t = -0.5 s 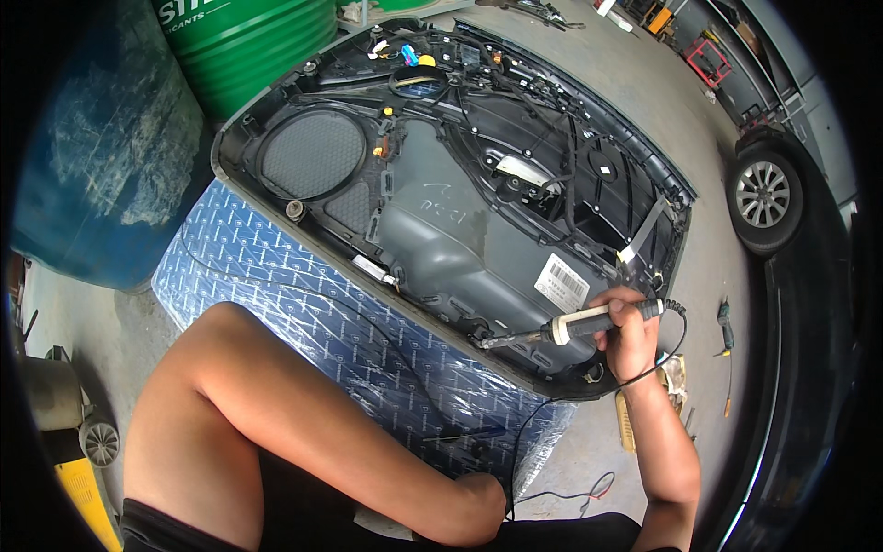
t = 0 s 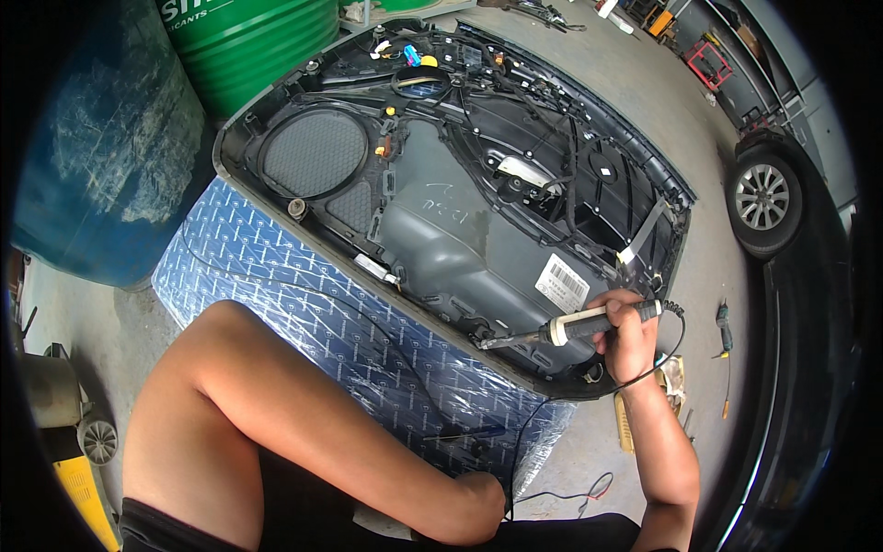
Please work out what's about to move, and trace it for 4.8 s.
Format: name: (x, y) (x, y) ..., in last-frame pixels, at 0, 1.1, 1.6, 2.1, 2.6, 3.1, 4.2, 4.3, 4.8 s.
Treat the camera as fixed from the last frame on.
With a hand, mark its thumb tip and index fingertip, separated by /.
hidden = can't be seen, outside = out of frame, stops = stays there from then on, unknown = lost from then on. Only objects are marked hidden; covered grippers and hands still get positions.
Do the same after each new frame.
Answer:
soldering iron with white and grey handle: (567, 327) (568, 329) (561, 332) (559, 331) (558, 331) (568, 334) (599, 340) (594, 341) (580, 336)
left hand: (462, 525)/(460, 523) (461, 522)/(455, 517) (464, 523)/(465, 521) (462, 523)/(462, 520) (460, 524)/(455, 519) (453, 524)/(457, 522) (461, 263)/(470, 257) (464, 201)/(471, 193) (463, 202)/(472, 195)
right hand: (613, 302)/(591, 308) (617, 304)/(595, 311) (606, 307)/(589, 317) (601, 306)/(585, 316) (600, 307)/(584, 317) (616, 310)/(595, 317) (629, 328)/(611, 324) (625, 330)/(606, 323) (605, 330)/(590, 323)

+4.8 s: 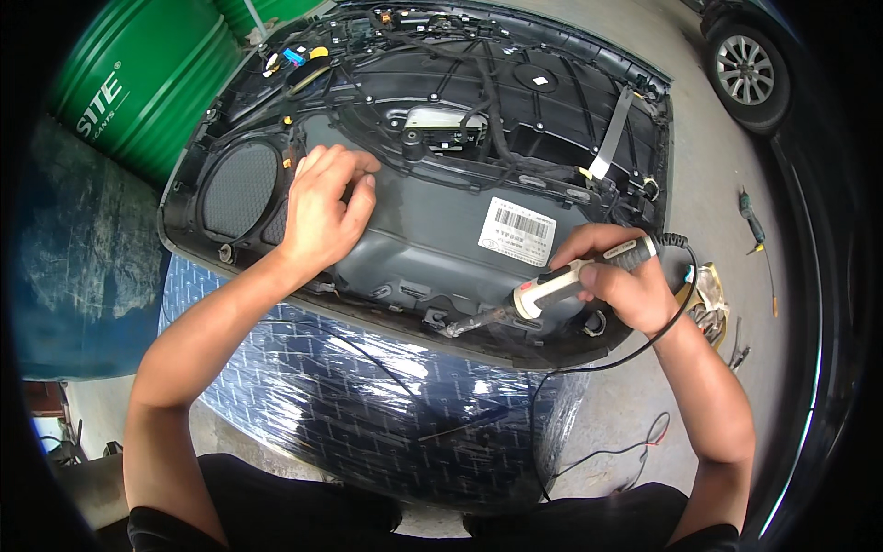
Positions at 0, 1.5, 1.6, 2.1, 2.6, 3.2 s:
soldering iron with white and grey handle: (548, 291) (544, 275) (538, 275) (565, 276) (567, 279) (637, 254)
left hand: (366, 181)/(372, 169) (368, 186)/(375, 174) (368, 187)/(376, 175) (378, 188)/(383, 176) (383, 183)/(390, 175) (424, 272)/(427, 263)
right hand: (580, 275)/(558, 271) (579, 237)/(555, 250) (575, 236)/(551, 249) (608, 229)/(583, 240) (607, 230)/(585, 246) (693, 208)/(663, 222)

